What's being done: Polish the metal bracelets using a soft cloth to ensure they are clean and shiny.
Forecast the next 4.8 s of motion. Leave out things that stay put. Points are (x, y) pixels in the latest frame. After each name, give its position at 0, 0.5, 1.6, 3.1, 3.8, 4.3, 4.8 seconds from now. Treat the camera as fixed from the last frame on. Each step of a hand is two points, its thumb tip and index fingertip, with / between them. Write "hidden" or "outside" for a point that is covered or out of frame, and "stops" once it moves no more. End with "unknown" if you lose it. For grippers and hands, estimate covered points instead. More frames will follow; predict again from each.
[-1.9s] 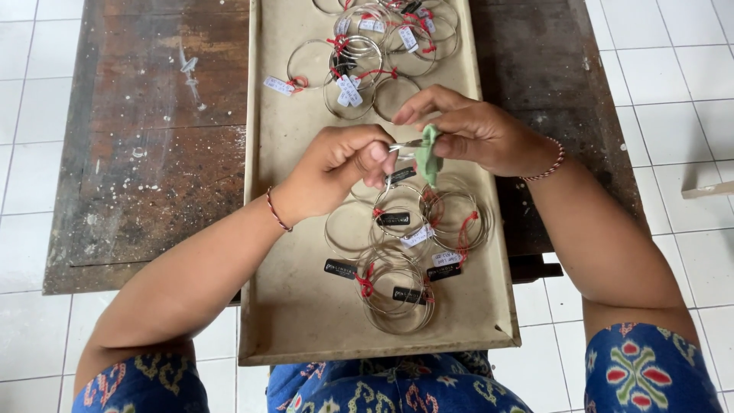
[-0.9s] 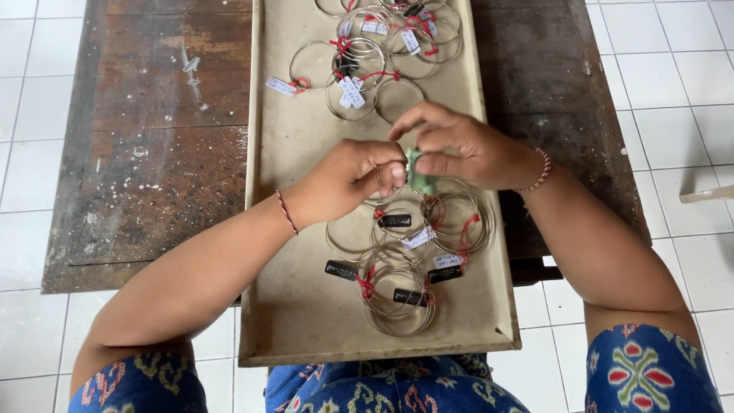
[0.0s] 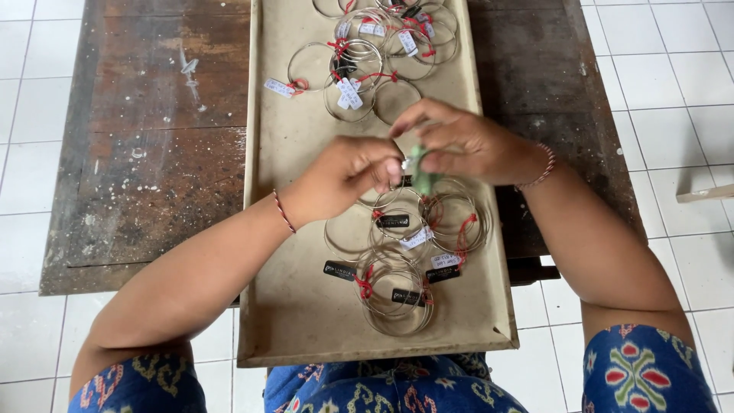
green polishing cloth: (421, 170) (421, 168) (415, 186) (427, 164) (437, 125) (426, 169) (423, 165)
bunch of silver bracelets with tag: (400, 176) (400, 178) (398, 184) (395, 169) (387, 158) (395, 170) (392, 155)
left hand: (397, 166)/(402, 178) (402, 170)/(401, 184) (401, 179)/(411, 182) (389, 154)/(399, 167) (378, 138)/(387, 157) (393, 156)/(401, 167) (378, 138)/(390, 152)
right hand: (421, 169)/(432, 181) (420, 163)/(422, 175) (411, 178)/(413, 186) (429, 157)/(430, 169) (453, 118)/(429, 129) (421, 158)/(424, 171) (430, 154)/(424, 169)

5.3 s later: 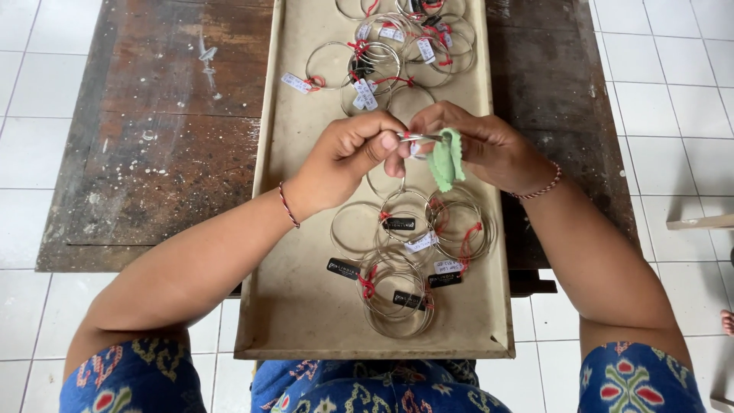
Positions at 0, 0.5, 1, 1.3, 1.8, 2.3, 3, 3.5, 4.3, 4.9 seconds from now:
green polishing cloth: (446, 158) (435, 170) (451, 161) (439, 170) (429, 177) (447, 169) (443, 168) (438, 169) (434, 174) (439, 169)
bunch of silver bracelets with tag: (413, 153) (414, 167) (420, 160) (414, 171) (412, 179) (416, 168) (417, 164) (417, 168) (415, 178) (416, 174)
left hand: (396, 138)/(410, 150) (411, 155)/(407, 168) (408, 159)/(411, 177) (410, 159)/(413, 177) (413, 172)/(408, 186) (407, 160)/(409, 175) (408, 152)/(407, 170) (408, 155)/(406, 176) (413, 168)/(408, 185) (413, 165)/(414, 184)
right hand: (454, 141)/(420, 151) (436, 159)/(441, 171) (452, 146)/(444, 160) (440, 163)/(442, 173) (431, 176)/(411, 171) (451, 162)/(429, 158) (453, 161)/(427, 155) (449, 164)/(430, 162) (440, 168)/(434, 179) (443, 163)/(427, 168)

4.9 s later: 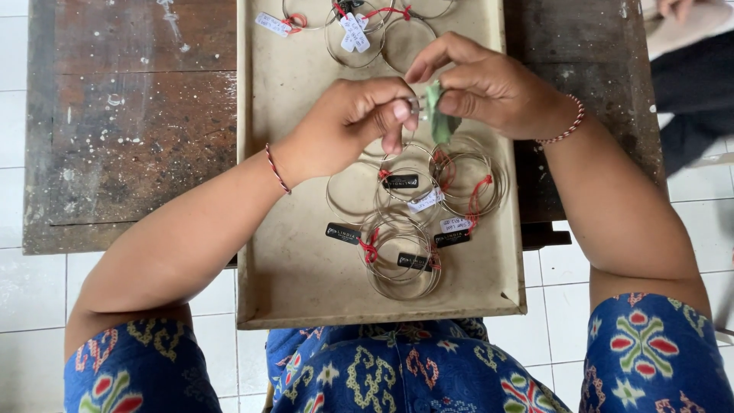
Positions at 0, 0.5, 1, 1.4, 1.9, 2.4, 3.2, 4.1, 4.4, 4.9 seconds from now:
green polishing cloth: (439, 111) (429, 129) (426, 121) (451, 107) (443, 111) (449, 109) (425, 127) (443, 115) (443, 115) (444, 124)
left hand: (408, 107)/(411, 131) (410, 125)/(403, 147) (403, 104)/(400, 128) (401, 108)/(403, 132) (401, 97)/(401, 128) (396, 100)/(399, 130) (411, 130)/(405, 147) (388, 93)/(394, 124) (390, 100)/(407, 121) (403, 118)/(412, 141)
right hand: (444, 103)/(426, 111) (434, 122)/(413, 129) (431, 114)/(411, 114) (456, 99)/(427, 96) (451, 106)/(434, 109) (456, 104)/(426, 93) (424, 122)/(411, 132) (452, 112)/(424, 95) (448, 107)/(420, 106) (451, 119)/(423, 114)

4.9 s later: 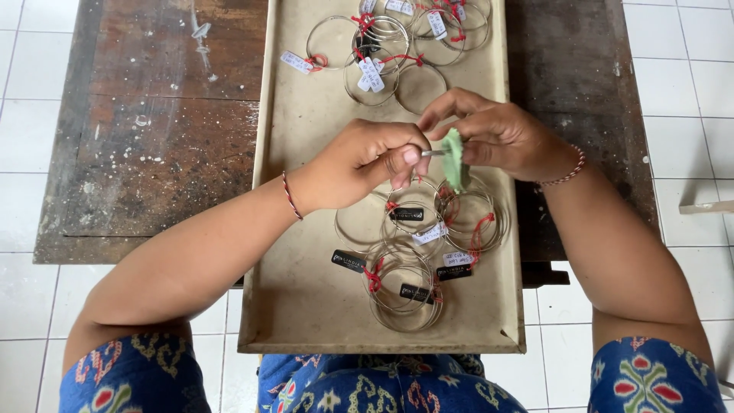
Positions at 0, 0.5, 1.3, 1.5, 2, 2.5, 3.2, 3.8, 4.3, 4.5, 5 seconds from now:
green polishing cloth: (453, 158) (447, 159) (448, 151) (437, 161) (457, 153) (448, 148) (440, 146) (440, 151) (441, 133) (438, 146) (447, 150)
bunch of silver bracelets with tag: (424, 161) (423, 161) (424, 147) (417, 163) (428, 161) (427, 151) (423, 151) (419, 153) (418, 143) (417, 149) (421, 151)
left hand: (417, 151)/(424, 172) (413, 157)/(426, 170) (408, 136)/(410, 158) (420, 155)/(420, 173) (413, 164)/(420, 180) (417, 149)/(417, 160) (415, 146)/(412, 162) (410, 141)/(409, 164) (403, 135)/(411, 154) (407, 134)/(411, 158) (410, 147)/(419, 160)
right hand: (460, 155)/(434, 148) (453, 161)/(437, 154) (457, 152)/(432, 131) (439, 161)/(422, 160) (464, 156)/(451, 150) (459, 145)/(437, 148) (447, 145)/(429, 145) (450, 151)/(430, 151) (452, 134)/(434, 131) (438, 148)/(434, 145) (447, 149)/(450, 151)

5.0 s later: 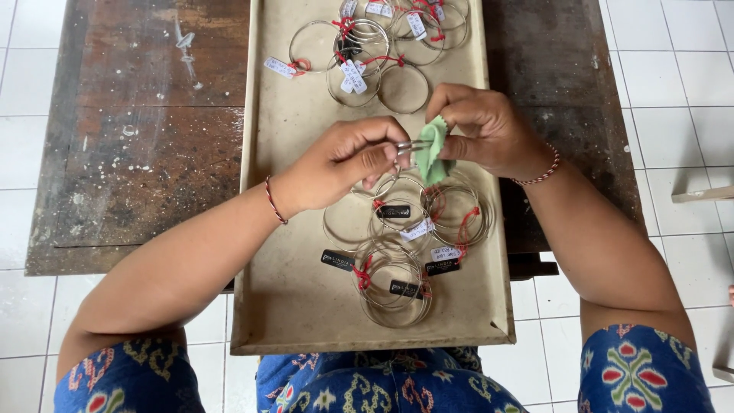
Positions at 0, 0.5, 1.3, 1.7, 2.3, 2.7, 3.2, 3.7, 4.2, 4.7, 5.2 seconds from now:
green polishing cloth: (432, 151) (431, 141) (431, 140) (430, 153) (436, 147) (421, 173) (444, 133) (446, 152) (434, 166) (434, 164) (437, 157)
bunch of silver bracelets with tag: (406, 154) (403, 151) (398, 140) (403, 154) (402, 150) (389, 181) (410, 143) (412, 150) (403, 172) (404, 163) (407, 159)
left hand: (395, 150)/(405, 162) (391, 145)/(407, 152) (371, 119)/(389, 135) (388, 136)/(393, 161) (397, 149)/(397, 155) (411, 182)/(401, 184) (395, 135)/(400, 167) (395, 129)/(398, 158) (414, 174)/(406, 171) (404, 151)/(390, 173) (403, 155)/(398, 174)
right hand: (432, 151)/(436, 153) (434, 138)/(434, 141) (430, 147)/(431, 142) (426, 156)/(428, 151) (430, 144)/(437, 145) (416, 177)/(416, 174) (451, 135)/(433, 133) (447, 158)/(436, 155) (434, 166)/(425, 165) (435, 168)/(433, 166) (440, 154)/(427, 157)

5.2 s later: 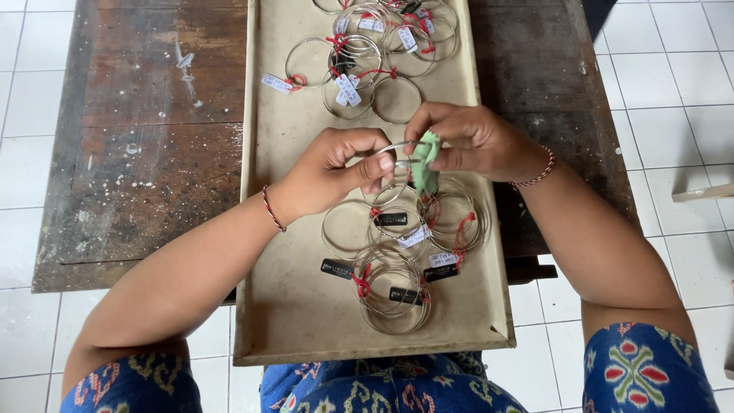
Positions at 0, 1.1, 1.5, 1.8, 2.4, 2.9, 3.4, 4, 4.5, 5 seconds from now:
green polishing cloth: (425, 163) (429, 160) (430, 163) (417, 168) (461, 121) (456, 119) (447, 129) (421, 134) (429, 136) (439, 94)
bunch of silver bracelets with tag: (397, 166) (401, 162) (399, 167) (397, 171) (417, 127) (416, 124) (410, 142) (383, 135) (394, 135) (392, 140)
left hand: (392, 163)/(389, 181) (387, 152)/(387, 175) (385, 150)/(388, 173) (395, 161)/(388, 180) (394, 160)/(408, 122) (384, 148)/(389, 108) (396, 164)/(406, 161) (369, 118)/(385, 109) (370, 115)/(396, 150) (372, 123)/(370, 154)
right hand: (428, 160)/(417, 163) (432, 150)/(424, 157) (430, 160)/(425, 168) (417, 166)/(419, 172) (475, 109)/(457, 117) (471, 102)/(456, 119) (457, 111)/(443, 123) (419, 122)/(422, 130) (430, 121)/(425, 131) (454, 84)/(435, 79)

